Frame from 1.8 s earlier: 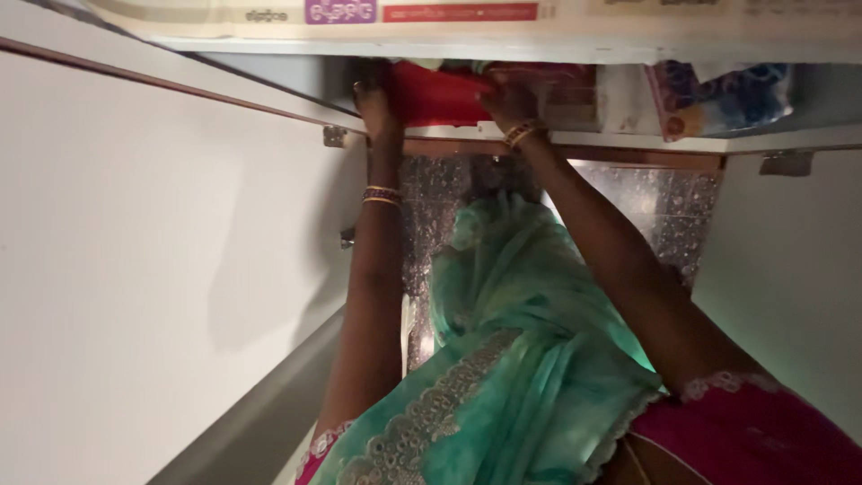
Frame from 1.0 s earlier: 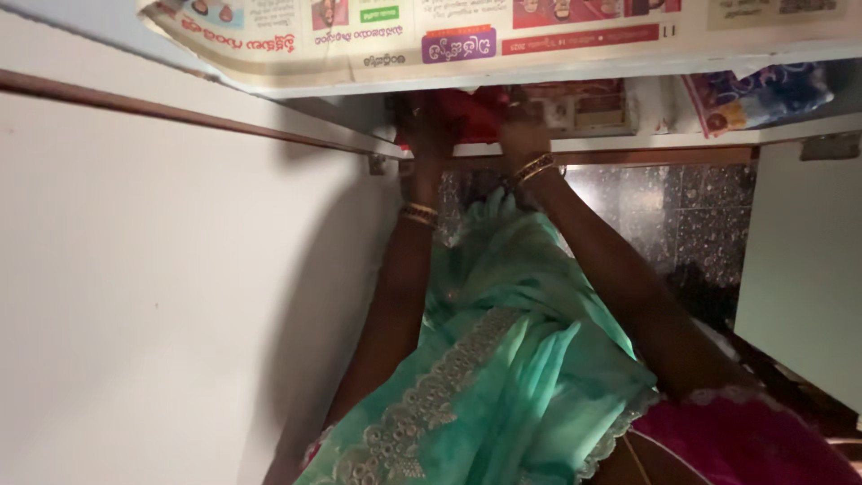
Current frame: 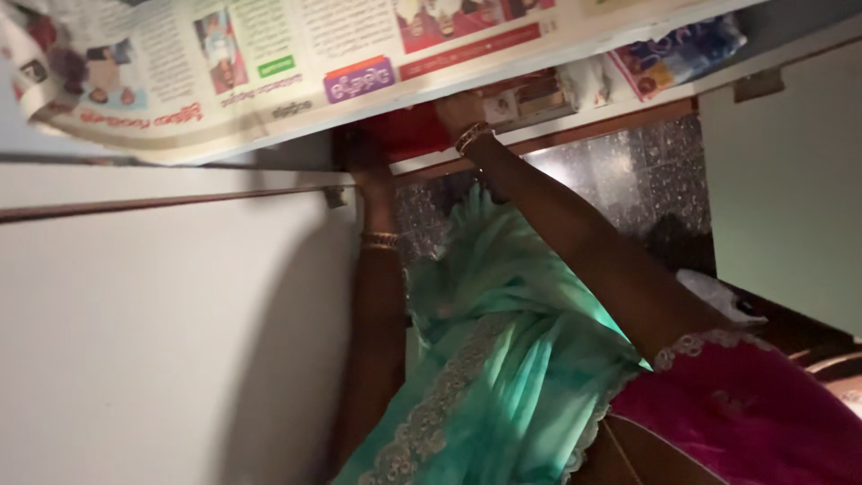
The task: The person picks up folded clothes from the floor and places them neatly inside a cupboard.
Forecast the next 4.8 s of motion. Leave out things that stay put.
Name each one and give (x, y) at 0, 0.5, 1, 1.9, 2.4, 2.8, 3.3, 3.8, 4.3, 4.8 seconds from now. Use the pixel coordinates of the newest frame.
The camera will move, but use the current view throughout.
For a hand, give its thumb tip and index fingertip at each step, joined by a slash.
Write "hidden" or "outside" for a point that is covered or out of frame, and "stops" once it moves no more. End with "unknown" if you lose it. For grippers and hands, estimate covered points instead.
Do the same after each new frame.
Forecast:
left hand: (378, 143)/(367, 134) (411, 128)/(376, 116) (436, 122)/(381, 108) outside outside outside outside outside stops
right hand: (442, 101)/(446, 96) (435, 125)/(435, 88) (528, 218)/(536, 202) outside outside outside outside outside outside outside

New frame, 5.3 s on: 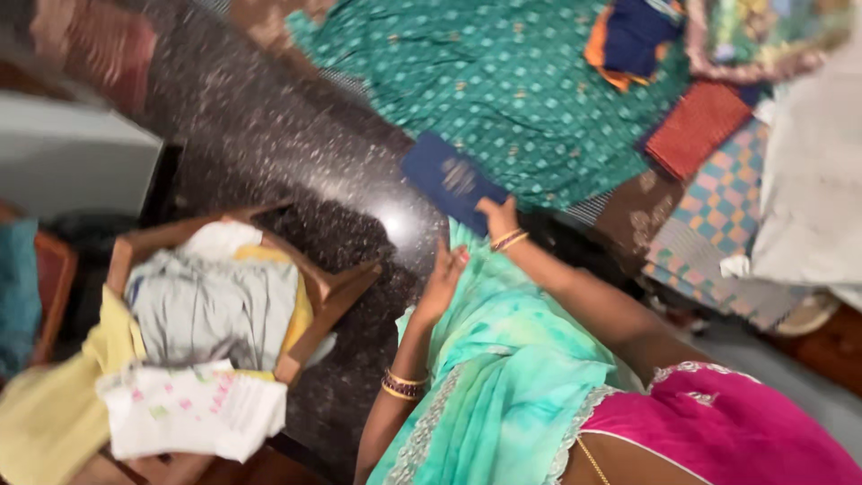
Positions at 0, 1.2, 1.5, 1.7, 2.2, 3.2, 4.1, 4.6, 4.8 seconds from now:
folded navy blue cloth: (454, 182) outside outside outside outside outside outside outside outside
left hand: (465, 259)/(450, 243) outside outside outside outside outside outside outside outside
right hand: (482, 204)/(493, 186) outside outside outside outside outside outside outside outside

